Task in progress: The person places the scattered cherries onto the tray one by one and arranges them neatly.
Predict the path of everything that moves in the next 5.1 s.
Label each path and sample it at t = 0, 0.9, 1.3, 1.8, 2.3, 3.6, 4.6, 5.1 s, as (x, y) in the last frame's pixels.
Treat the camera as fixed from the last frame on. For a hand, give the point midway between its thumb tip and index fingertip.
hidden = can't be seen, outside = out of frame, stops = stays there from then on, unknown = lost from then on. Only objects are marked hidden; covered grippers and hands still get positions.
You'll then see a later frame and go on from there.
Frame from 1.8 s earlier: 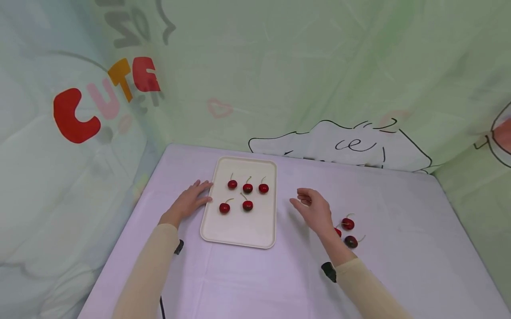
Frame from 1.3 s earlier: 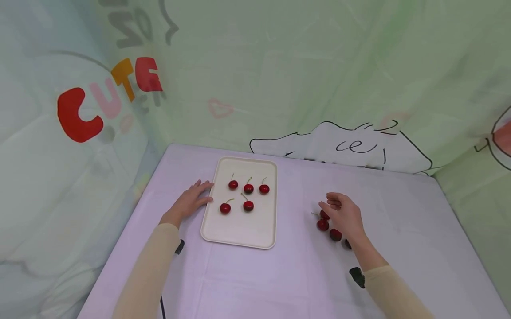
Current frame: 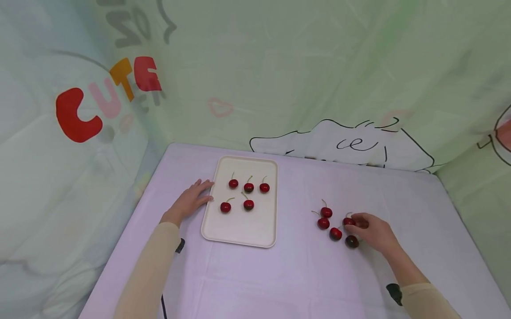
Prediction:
red cherry: (349, 222) (348, 210) (334, 199) (304, 193) (281, 200) (264, 208) stops
right hand: (360, 222) (358, 210) (346, 197) (316, 192) (291, 199) (275, 206) (301, 201) (333, 199)

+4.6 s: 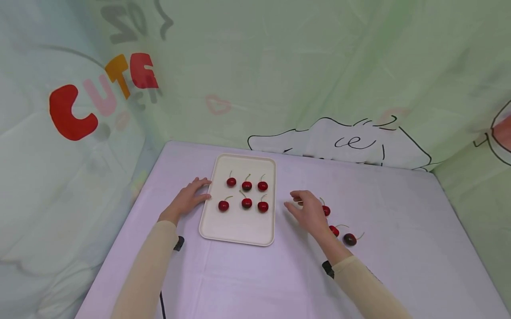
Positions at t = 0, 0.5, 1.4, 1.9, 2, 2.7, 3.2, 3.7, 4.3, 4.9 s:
red cherry: (326, 210) (326, 210) (326, 210) (324, 210) (324, 210) (323, 206) (308, 199) (279, 202) (240, 220) (226, 229)
right hand: (299, 199) (331, 198) (342, 206) (339, 209) (339, 209) (335, 205) (320, 199) (290, 201) (252, 220) (237, 229)

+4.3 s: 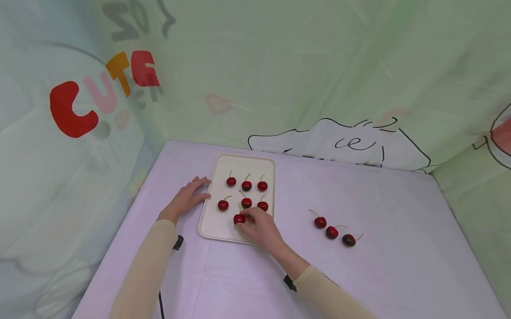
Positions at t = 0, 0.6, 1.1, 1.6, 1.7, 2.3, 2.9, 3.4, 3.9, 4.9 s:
red cherry: (240, 220) (225, 229) (219, 229) stops
right hand: (252, 220) (237, 229) (230, 229) (234, 227) (238, 227) (274, 220) (310, 215) (332, 217) (335, 221) (330, 220)

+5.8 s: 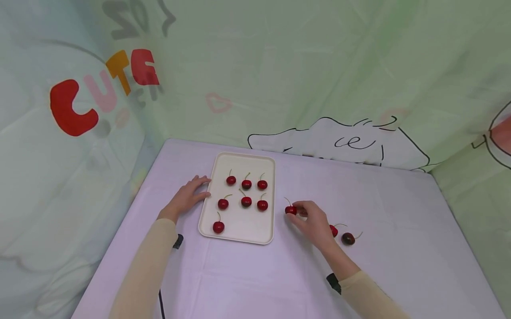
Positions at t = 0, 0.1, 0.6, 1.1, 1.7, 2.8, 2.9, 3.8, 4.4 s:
red cherry: (291, 211) (285, 212) (255, 220) (244, 224) stops
right hand: (302, 210) (296, 211) (267, 220) (255, 224) (254, 225) (276, 215) (282, 213) (346, 219) (366, 230)

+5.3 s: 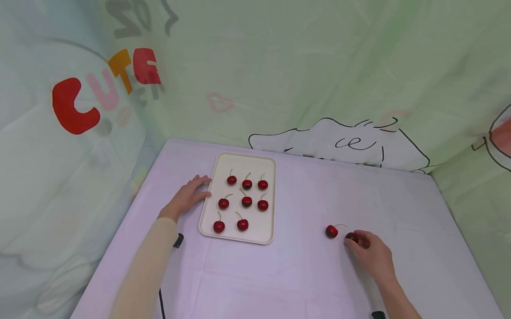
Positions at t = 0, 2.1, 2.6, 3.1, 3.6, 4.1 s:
dark red cherry: (351, 237) (262, 223) stops
right hand: (363, 236) (273, 224) (270, 227) (270, 227) (273, 226) (291, 216)

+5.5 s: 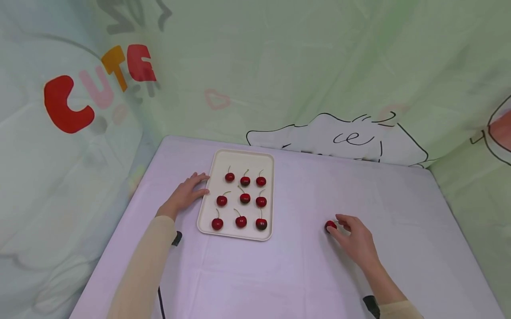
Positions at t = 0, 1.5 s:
red cherry: (330, 227) (312, 199)
right hand: (344, 223) (323, 199)

